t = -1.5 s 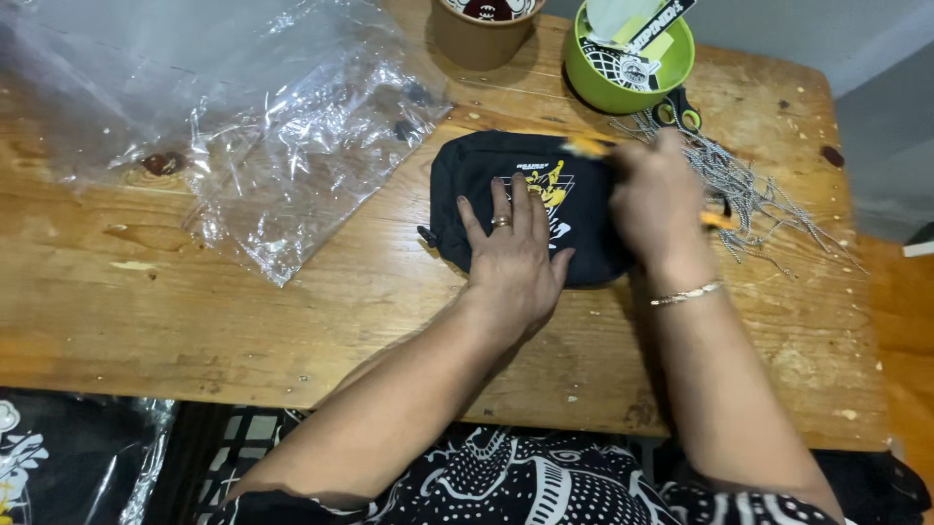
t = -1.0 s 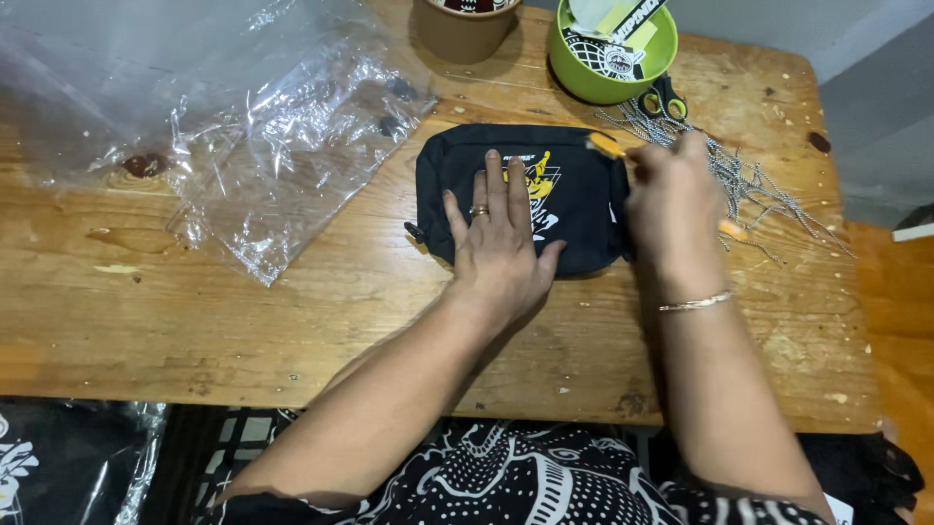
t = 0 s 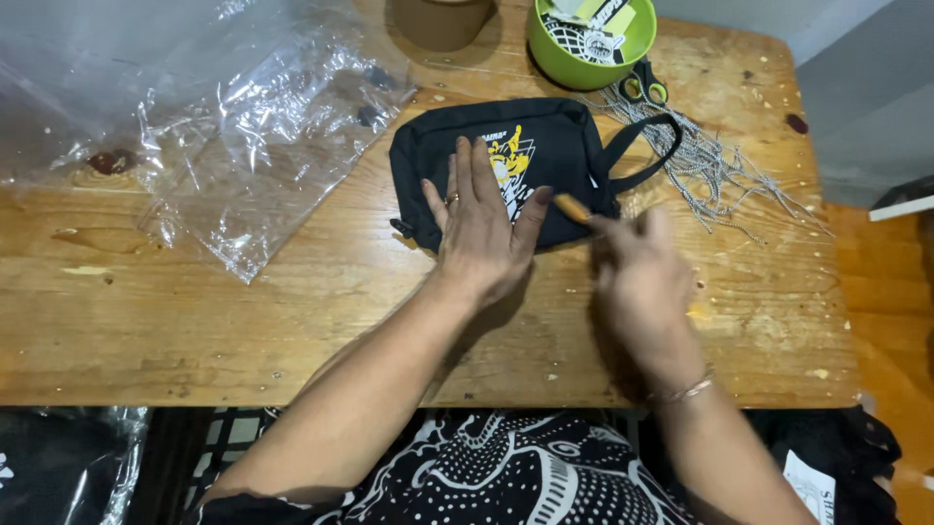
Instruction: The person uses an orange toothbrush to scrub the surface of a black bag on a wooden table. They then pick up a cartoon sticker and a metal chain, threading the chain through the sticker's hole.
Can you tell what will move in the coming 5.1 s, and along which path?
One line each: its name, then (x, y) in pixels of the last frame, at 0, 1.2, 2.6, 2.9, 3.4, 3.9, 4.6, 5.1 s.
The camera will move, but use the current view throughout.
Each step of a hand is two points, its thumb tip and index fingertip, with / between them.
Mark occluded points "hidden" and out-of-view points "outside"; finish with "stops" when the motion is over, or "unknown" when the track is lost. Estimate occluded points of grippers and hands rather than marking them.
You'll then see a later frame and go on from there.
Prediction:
black pouch bag with yellow and white print: (501, 176) (497, 178) (495, 176) (493, 177) (493, 174) (491, 177) (473, 203) (474, 201)
orange toothbrush: (595, 223) (586, 182) (468, 160) (599, 116) (593, 122) (585, 129) (524, 155) (522, 149)
left hand: (549, 194)/(480, 144) (553, 190)/(498, 150) (525, 226)/(500, 177) (528, 225)/(489, 172) (526, 225)/(489, 169) (528, 228)/(490, 170) (508, 256)/(473, 203) (511, 261)/(477, 196)
right hand: (598, 240)/(596, 228) (572, 241)/(560, 205) (491, 177)/(463, 164) (615, 146)/(603, 117) (609, 150)/(588, 115) (582, 174)/(560, 147) (538, 172)/(529, 157) (532, 167)/(525, 144)

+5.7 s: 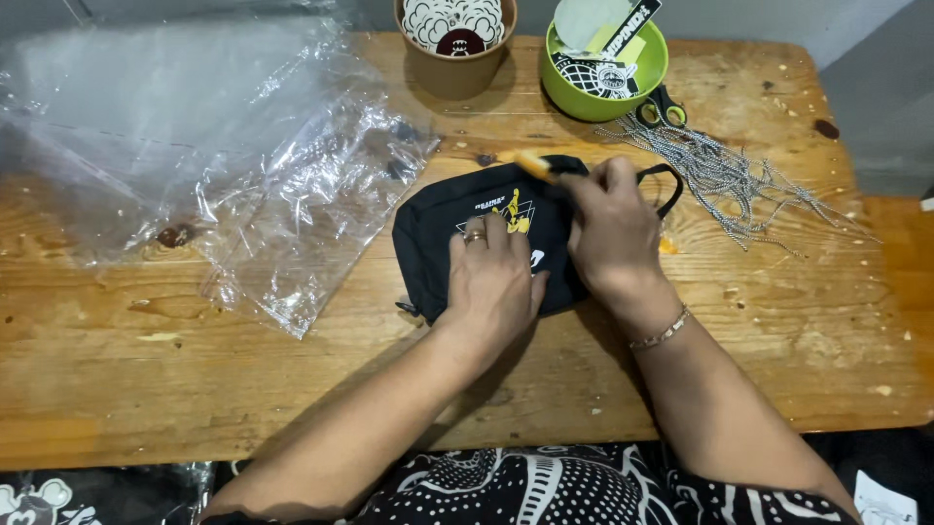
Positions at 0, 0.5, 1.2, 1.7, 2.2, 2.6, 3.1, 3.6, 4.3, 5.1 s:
black pouch bag with yellow and white print: (501, 238) (501, 241) (502, 240) (502, 241) (503, 243) (505, 245) (501, 239) (500, 236) (500, 236) (479, 205)
orange toothbrush: (559, 179) (575, 177) (561, 182) (558, 177) (608, 161) (514, 291) (536, 281) (594, 216) (496, 217) (668, 187)
left hand: (542, 281)/(514, 242) (547, 281)/(507, 239) (547, 286)/(506, 232) (543, 285)/(506, 225) (542, 285)/(498, 232) (502, 214)/(480, 236) (486, 205)/(480, 224) (500, 216)/(478, 225) (508, 219)/(462, 191) (527, 258)/(522, 238)
right hand: (578, 203)/(560, 187) (606, 215)/(592, 199) (597, 219)/(563, 189) (583, 208)/(565, 185) (627, 195)/(625, 174) (547, 326)/(520, 299) (570, 322)/(538, 288) (630, 242)/(614, 225) (536, 268)/(517, 227) (690, 216)/(681, 190)

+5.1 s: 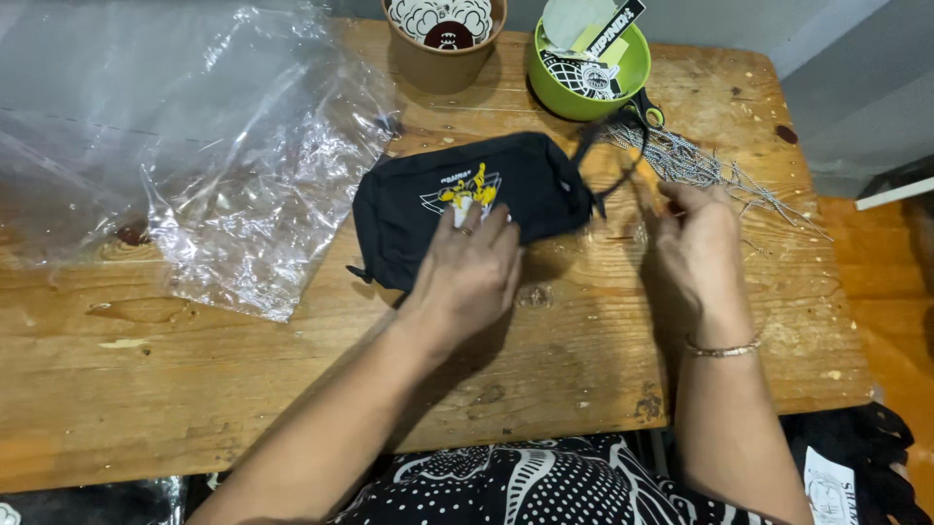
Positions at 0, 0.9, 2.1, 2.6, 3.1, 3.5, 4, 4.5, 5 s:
black pouch bag with yellow and white print: (471, 204) (555, 213) (506, 327) (509, 271) (510, 267) (508, 264) (495, 267) (500, 265) (503, 266)
orange toothbrush: (655, 190) hidden (541, 158) (541, 158) (541, 158) (541, 158) (541, 158) (541, 158) (580, 171)
left hand: (519, 258)/(514, 238) (530, 243)/(512, 212) (462, 248)/(436, 203) (438, 214)/(441, 210) (432, 220)/(437, 218) (424, 219)/(429, 224) (432, 179)/(420, 151) (526, 271)/(468, 197) (531, 291)/(467, 196)
right hand: (670, 216)/(661, 191) (635, 187)/(659, 147) (551, 276)/(546, 256) (530, 189)/(528, 168) (514, 233)/(530, 213) (505, 229)/(519, 203) (542, 211)/(559, 158) (482, 266)/(511, 195) (599, 191)/(602, 176)

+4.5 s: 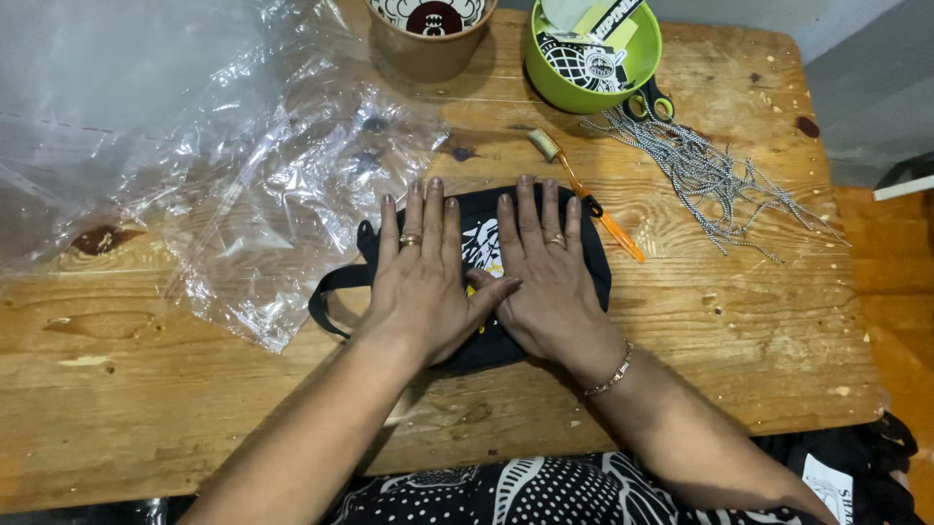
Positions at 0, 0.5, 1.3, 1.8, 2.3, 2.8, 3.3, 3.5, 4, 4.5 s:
orange toothbrush: (587, 197) (578, 182) (576, 177) (563, 218) (601, 221) (575, 249) (570, 265) (606, 229) (599, 223) (597, 225)
left hand: (517, 281)/(455, 199) (522, 302)/(454, 198) (522, 305)/(454, 199) (528, 301)/(446, 168) (515, 330)/(447, 190) stops
right hand: (470, 275)/(502, 198) (599, 193)/(602, 176) (591, 184)/(592, 180) (577, 223)/(576, 223) (619, 228)/(626, 225) (592, 251)/(588, 241) (588, 266)/(582, 255) (624, 236)/(623, 223) (616, 228)/(623, 229) (611, 230)/(612, 224)

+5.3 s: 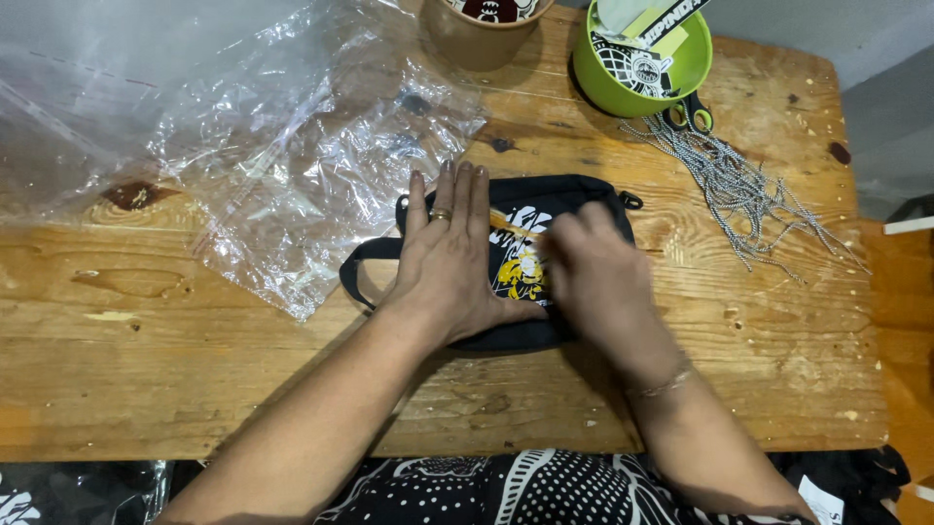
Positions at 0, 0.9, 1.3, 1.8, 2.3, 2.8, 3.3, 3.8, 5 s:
black pouch bag with yellow and white print: (520, 264) (524, 260) (526, 252) (525, 251) (525, 253) (522, 248) (514, 243) (514, 243) (505, 241)
orange toothbrush: (536, 238) (510, 262) (507, 246) (509, 256) (535, 297) (536, 313) (594, 254) (643, 321) (596, 281)
left hand: (553, 311)/(481, 175) (493, 303)/(435, 152) (500, 298)/(426, 152) (497, 297)/(428, 152) (528, 341)/(475, 175) (508, 337)/(475, 178) (485, 349)/(464, 179) (474, 356)/(463, 183) (464, 354)/(453, 183)
right hand: (547, 254)/(555, 247) (526, 268)/(525, 259) (524, 266)/(525, 260) (522, 276)/(529, 271) (556, 324)/(553, 315) (564, 338)/(561, 333) (600, 265)/(609, 256) (652, 329)/(647, 317) (611, 282)/(604, 276)

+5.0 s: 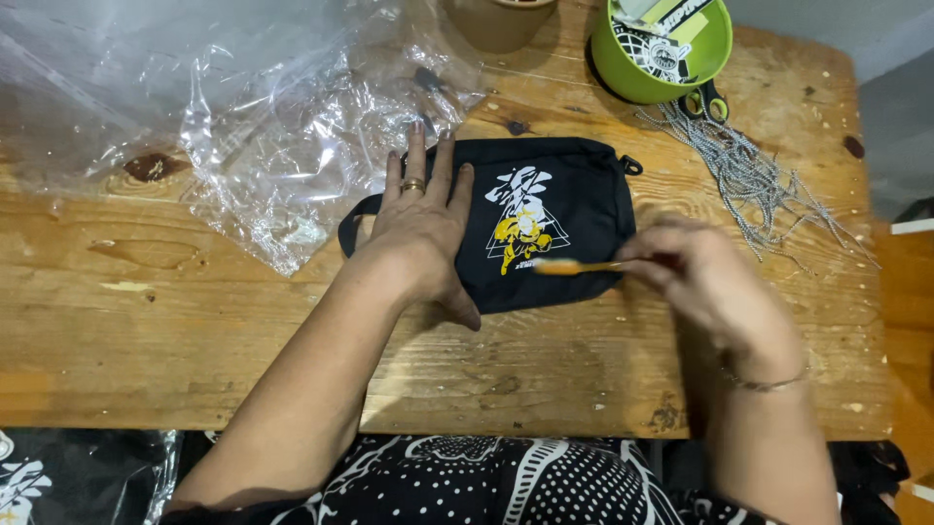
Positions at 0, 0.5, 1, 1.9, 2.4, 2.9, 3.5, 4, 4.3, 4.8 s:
orange toothbrush: (609, 267) (673, 221) (594, 254) (527, 185) (563, 147) (678, 178) (631, 187) (699, 259) (670, 190) (678, 187)
left hand: (476, 336)/(469, 165) (478, 337)/(472, 165) (490, 336)/(480, 145) (479, 316)/(454, 122) (471, 314)/(449, 121) (485, 282)/(480, 181) (551, 267)/(540, 195) (563, 250)/(525, 221) (593, 151)/(589, 149) (618, 140)/(596, 143)
right hand: (624, 268)/(617, 262) (691, 231)/(689, 225) (624, 254)/(614, 248) (563, 191)/(551, 189) (573, 154)/(579, 149) (698, 205)/(692, 179) (634, 214)/(640, 215) (739, 283)/(713, 282) (691, 208)/(675, 180) (678, 201)/(678, 186)

